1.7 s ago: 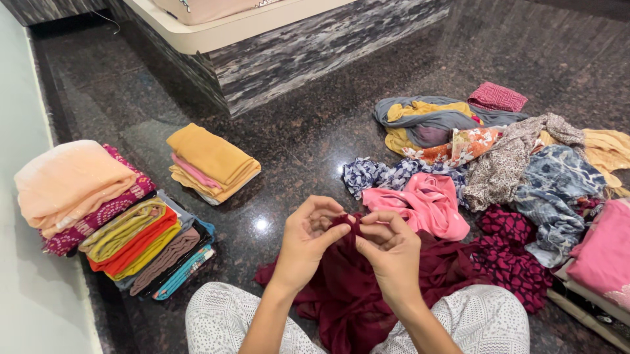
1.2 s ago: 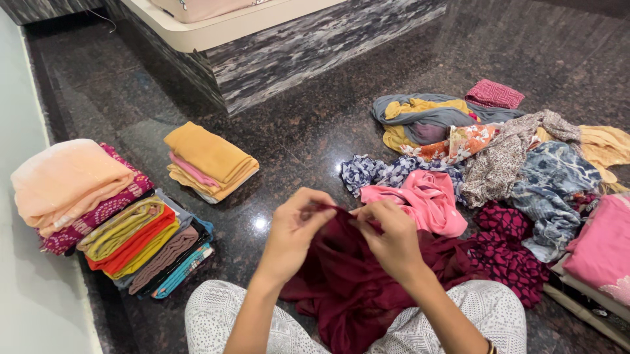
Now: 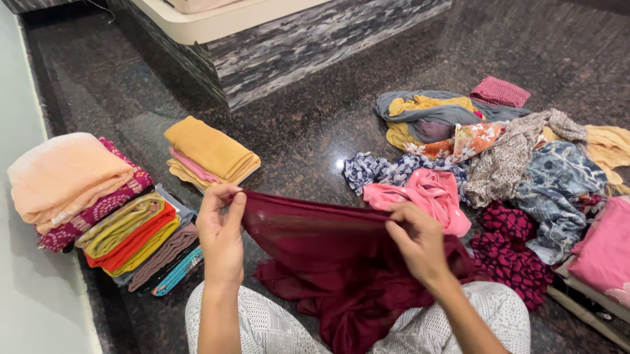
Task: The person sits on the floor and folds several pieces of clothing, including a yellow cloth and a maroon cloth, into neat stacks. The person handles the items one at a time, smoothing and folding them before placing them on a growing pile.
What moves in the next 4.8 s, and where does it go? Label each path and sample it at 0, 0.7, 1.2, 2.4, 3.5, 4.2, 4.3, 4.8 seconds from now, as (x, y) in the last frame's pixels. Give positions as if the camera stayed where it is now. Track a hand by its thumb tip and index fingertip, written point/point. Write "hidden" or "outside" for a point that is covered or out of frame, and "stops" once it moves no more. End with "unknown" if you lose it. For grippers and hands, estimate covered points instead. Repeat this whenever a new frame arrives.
maroon cloth: (345, 270) (344, 270) (340, 276) (338, 274) (355, 292) (337, 282) stops
left hand: (241, 195)/(239, 191) (226, 198)/(223, 192) (230, 201)/(226, 196) (218, 203)/(211, 199) (351, 259)/(354, 243) (274, 235)/(276, 231) (275, 236)/(277, 232) (274, 242)/(278, 238)
right hand: (389, 225)/(392, 224) (391, 238)/(390, 232) (389, 238)/(393, 236) (400, 242)/(399, 238) (364, 254)/(363, 263) (377, 263)/(372, 259) (375, 266)/(373, 259) (353, 272)/(352, 263)

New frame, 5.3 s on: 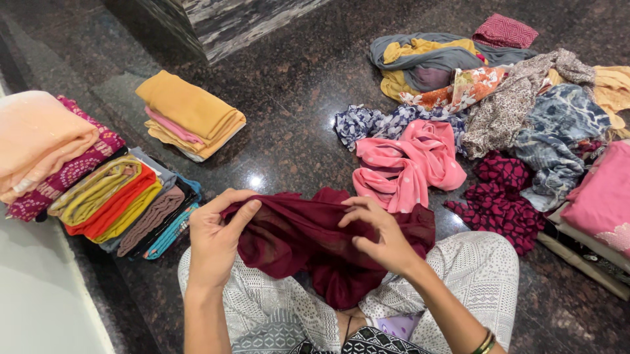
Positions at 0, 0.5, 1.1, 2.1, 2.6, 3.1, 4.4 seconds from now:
maroon cloth: (325, 244) (323, 242) (328, 243) (329, 240) (331, 245) (346, 267) (306, 236)
left hand: (258, 203)/(259, 200) (251, 203)/(254, 201) (250, 205)/(254, 201) (240, 204)/(242, 199) (222, 165)/(219, 158) (344, 225)/(346, 220) (161, 168)/(163, 166)
right hand: (353, 242)/(347, 228) (380, 261)/(390, 249) (407, 238)/(423, 231) (408, 208)/(408, 197) (391, 195)/(394, 200) (352, 224)/(349, 225) (425, 206)/(430, 192)

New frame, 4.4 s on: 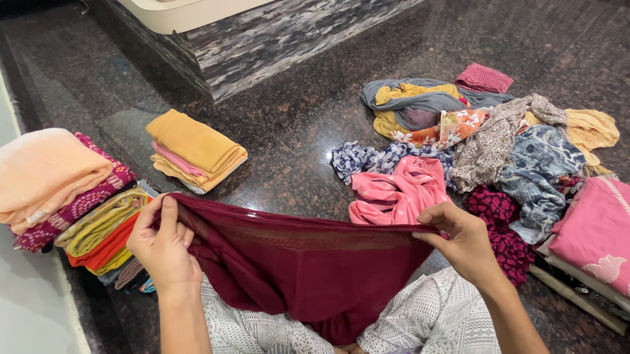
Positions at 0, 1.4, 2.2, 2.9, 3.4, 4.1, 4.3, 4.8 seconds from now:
maroon cloth: (305, 265) (296, 47) (410, 214) (358, 298) (351, 303) (335, 299) (336, 287) (329, 290)
left hand: (169, 199)/(171, 197) outside (402, 77)/(393, 63) (353, 239)/(357, 218) (342, 238)/(338, 239) (311, 249)/(309, 239) (296, 229)/(296, 220) (288, 278)/(293, 268)
right hand: (418, 236)/(422, 223) outside (585, 155)/(605, 149) (384, 255)/(390, 249) (377, 264)/(388, 256) (374, 284)/(378, 267) (333, 334)/(324, 316) (392, 246)/(383, 238)

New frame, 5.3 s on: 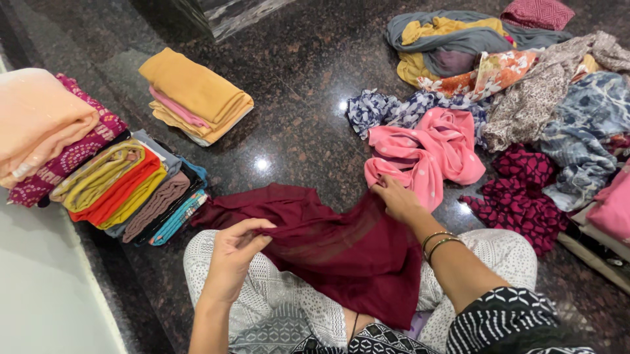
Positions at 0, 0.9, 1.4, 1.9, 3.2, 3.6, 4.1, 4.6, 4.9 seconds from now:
maroon cloth: (330, 246) (338, 246) (331, 248) (331, 248) outside outside outside outside outside
left hand: (268, 239)/(272, 226) (244, 190)/(240, 181) (244, 200)/(241, 190) (247, 207)/(242, 196) outside outside outside outside outside
right hand: (391, 206)/(373, 190) (421, 234)/(423, 227) (408, 253)/(406, 237) (391, 255)/(402, 244) outside outside outside outside outside

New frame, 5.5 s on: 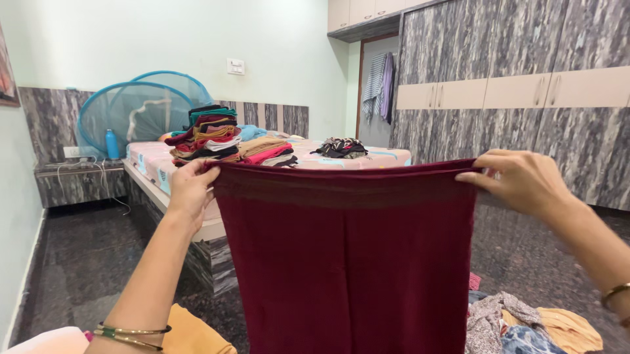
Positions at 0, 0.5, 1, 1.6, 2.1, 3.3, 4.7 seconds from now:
maroon cloth: (346, 264) (341, 291) (346, 244) (344, 253) (355, 259) (388, 276) outside
left hand: (218, 167)/(220, 161) (252, 195)/(251, 189) (352, 154)/(351, 152) (315, 140)/(312, 131) (325, 154)/(326, 148) (345, 319)/(348, 298) (301, 317)/(312, 322)
right hand: (463, 182)/(473, 173) (427, 195)/(435, 194) (359, 159)/(360, 133) (410, 179)/(399, 168) (374, 191)/(398, 193) (379, 157)/(404, 146) (429, 328)/(394, 335)

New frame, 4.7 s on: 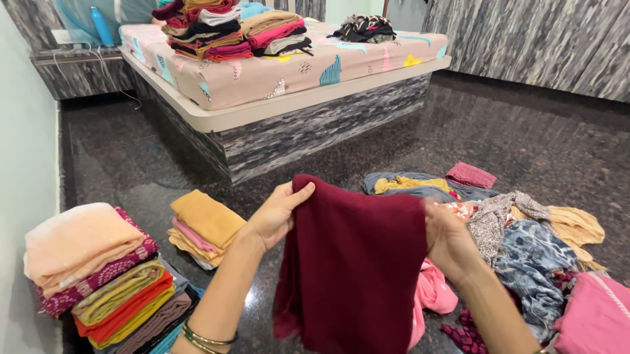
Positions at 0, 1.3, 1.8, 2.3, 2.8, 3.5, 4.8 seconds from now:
maroon cloth: (354, 265) (326, 257) (321, 265) (322, 348) (325, 336) outside (390, 280)
pink polka-dot scarf: (431, 295) (431, 295) (431, 295) (431, 295) (431, 295) (431, 295) (460, 272)
left hand: (312, 185)/(322, 190) (297, 194)/(297, 183) (288, 311)/(290, 299) outside (298, 341)/(302, 328) outside (354, 270)/(355, 267)
right hand: (438, 197)/(401, 203) (366, 194)/(371, 185) (371, 314)/(365, 300) outside (372, 341)/(370, 339) outside (452, 274)/(453, 286)

